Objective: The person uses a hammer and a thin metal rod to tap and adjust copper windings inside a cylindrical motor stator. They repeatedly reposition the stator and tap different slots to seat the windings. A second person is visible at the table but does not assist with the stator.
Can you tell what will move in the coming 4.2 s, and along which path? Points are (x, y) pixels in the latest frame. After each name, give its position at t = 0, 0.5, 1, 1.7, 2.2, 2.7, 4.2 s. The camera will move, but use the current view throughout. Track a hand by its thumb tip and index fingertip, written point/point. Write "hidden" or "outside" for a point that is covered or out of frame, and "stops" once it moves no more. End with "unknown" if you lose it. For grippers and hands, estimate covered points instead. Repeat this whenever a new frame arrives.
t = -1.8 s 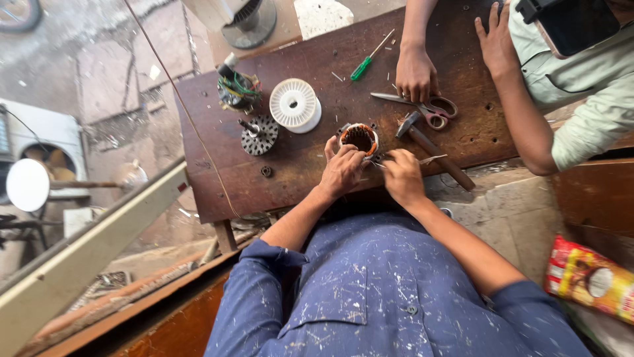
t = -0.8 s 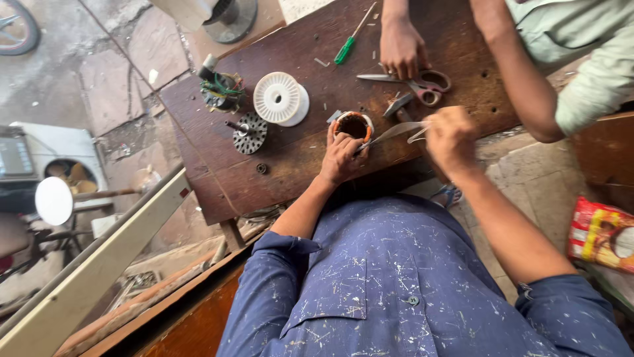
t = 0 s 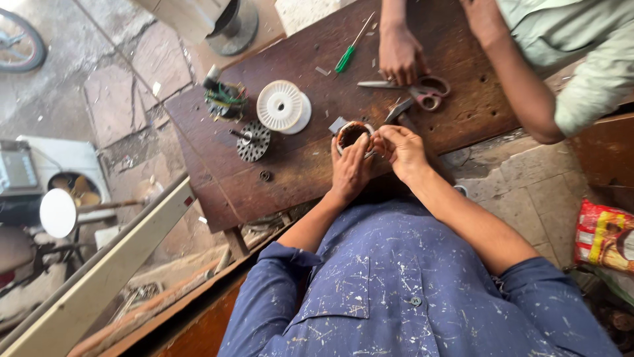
white binding thread: (375, 145) (389, 157) (385, 163) (385, 159) (383, 162) (363, 147) (368, 156)
left hand: (372, 156)/(364, 134) (370, 156)/(359, 132) (369, 159)/(356, 131) (370, 156)/(366, 138) (371, 158)/(359, 133) (370, 156)/(356, 132) (359, 161)/(363, 154)
right hand: (386, 128)/(384, 129) (399, 154)/(400, 157) (385, 155)/(388, 158) (396, 148)/(397, 148) (389, 151)/(390, 153) (365, 150)/(368, 138) (376, 158)/(388, 172)

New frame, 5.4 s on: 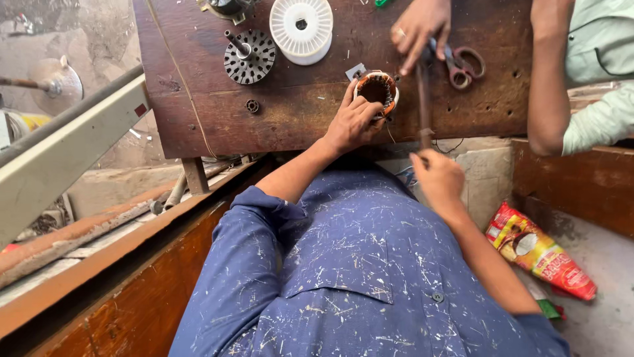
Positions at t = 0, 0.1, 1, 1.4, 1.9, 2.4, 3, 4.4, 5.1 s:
hammer with wooden handle: (425, 97) (418, 85) stops
white binding thread: (390, 134) (393, 135) (393, 117) (390, 117) (394, 133) stops
right hand: (415, 159)/(421, 158) (403, 142)/(408, 137) (396, 114)/(400, 116) (393, 117)/(397, 111) (393, 112)/(397, 113) (397, 115)/(397, 107) (395, 109)/(398, 100) (397, 109)/(397, 103) (407, 113)/(413, 109)

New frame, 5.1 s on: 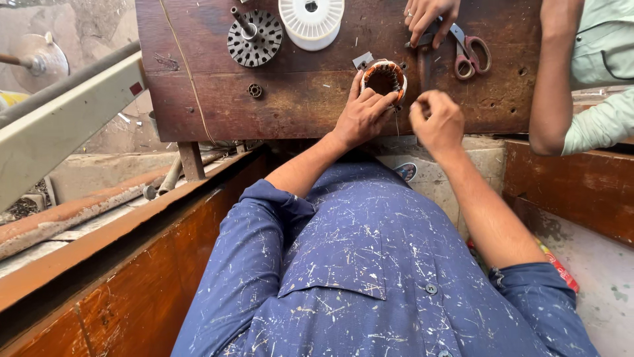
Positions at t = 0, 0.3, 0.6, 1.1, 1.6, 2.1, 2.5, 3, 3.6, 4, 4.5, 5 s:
white binding thread: (397, 123) (387, 121) (386, 119) (384, 112) (427, 99) (453, 98) (402, 96) (403, 125) (399, 122) (398, 120) (407, 122) (398, 114)
left hand: (390, 110)/(396, 93) (379, 113)/(386, 101) (377, 118)/(381, 101) (374, 118)/(381, 102) (380, 114)/(382, 107) (381, 113)/(388, 96) (383, 114)/(399, 82) (377, 112)/(389, 76) (379, 112)/(389, 74) (382, 110)/(400, 85) (385, 111)/(390, 76) (385, 111)/(387, 75)
right hand: (414, 105)/(420, 101) (382, 131)/(383, 129) (398, 110)/(393, 125) (374, 139)/(385, 136) (459, 112)/(461, 112) (515, 79)/(516, 79) (401, 94)/(406, 88) (418, 123)/(421, 124) (416, 101)/(421, 101) (415, 96)/(420, 96) (424, 113)/(428, 116) (404, 105)/(408, 105)

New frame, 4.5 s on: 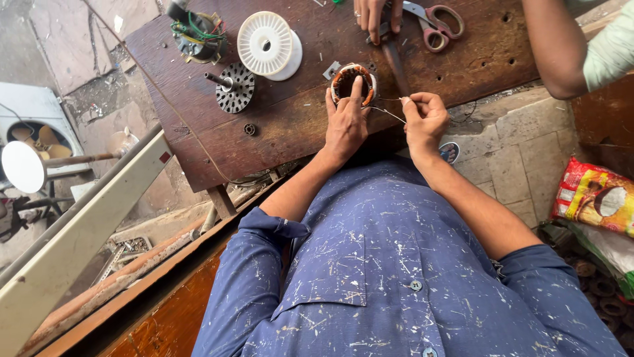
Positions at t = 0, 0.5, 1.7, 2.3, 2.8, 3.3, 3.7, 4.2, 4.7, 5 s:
white binding thread: (389, 113) (379, 108) (370, 104) (372, 100) (376, 104) (378, 103) (429, 81) (370, 96) (384, 121) (383, 121)
left hand: (367, 110)/(355, 77) (366, 110)/(352, 77) (360, 117)/(362, 100) (361, 120)/(364, 99) (355, 115)/(365, 99) (369, 104)/(364, 99) (362, 110)/(355, 108) (365, 111)/(360, 79) (363, 110)/(347, 75) (361, 112)/(351, 76)
right hand: (406, 99)/(412, 99) (384, 98)/(389, 96) (389, 86)/(384, 106) (375, 100)/(382, 104) (378, 105)/(389, 110) (384, 99)/(388, 102) (485, 51)/(486, 46) (370, 84)/(369, 83) (399, 111)/(400, 110) (394, 111)/(395, 111)

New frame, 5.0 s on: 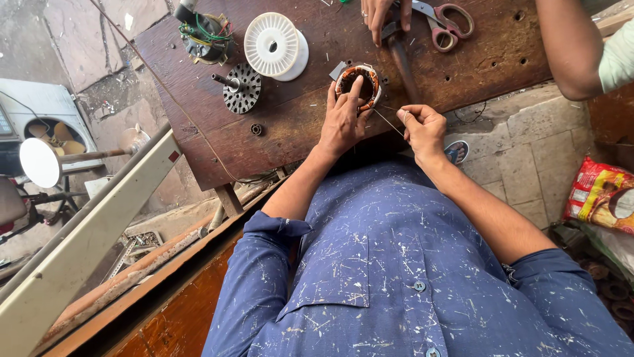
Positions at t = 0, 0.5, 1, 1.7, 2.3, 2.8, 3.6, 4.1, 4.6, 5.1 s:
hammer with wooden handle: (403, 68) (403, 68) (403, 68) (403, 68) (403, 68) (403, 68) (376, 104) (378, 111) (346, 123) (382, 117)
white binding thread: (389, 121) (385, 109) (371, 107) (371, 104) (371, 105) (390, 99) (340, 123) stops
left hand: (367, 112)/(357, 76) (371, 109)/(355, 77) (372, 109)/(356, 79) (370, 109)/(369, 103) (369, 111)/(367, 102) (373, 113)/(366, 111) (375, 116)/(342, 73) (375, 114)/(343, 71) (375, 117)/(323, 70) (376, 115)/(328, 66)
right hand: (400, 112)/(402, 112) (379, 104)/(382, 114) (391, 65)/(387, 65) (384, 104)/(399, 105) (382, 106)/(402, 109) (410, 75)/(428, 63) (401, 106)/(398, 83) (414, 129)/(401, 108) (378, 136)/(364, 119) (410, 133)/(399, 113)

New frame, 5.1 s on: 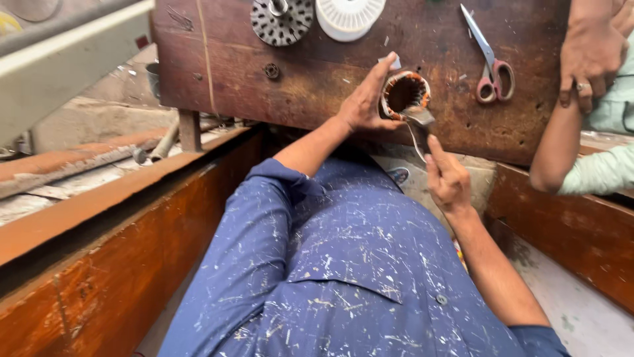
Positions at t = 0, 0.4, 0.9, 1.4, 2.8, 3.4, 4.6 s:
hammer with wooden handle: (423, 136) (402, 126) (434, 94) (467, 122) stops
white binding thread: (415, 144) (415, 144) (415, 144) hidden (416, 127) (458, 142) (445, 148)
left hand: (401, 125)/(391, 54) (398, 125)/(389, 54) (401, 127)/(391, 52) (404, 122)/(412, 103) (391, 126)/(398, 112) (402, 123)/(403, 113) (400, 119)/(418, 90)
right hand: (428, 159)/(431, 138) (408, 154)/(408, 133) (437, 118)/(445, 95) (409, 133)/(434, 114) (400, 123)/(398, 145) (478, 127)/(492, 113) (425, 137)/(425, 138)

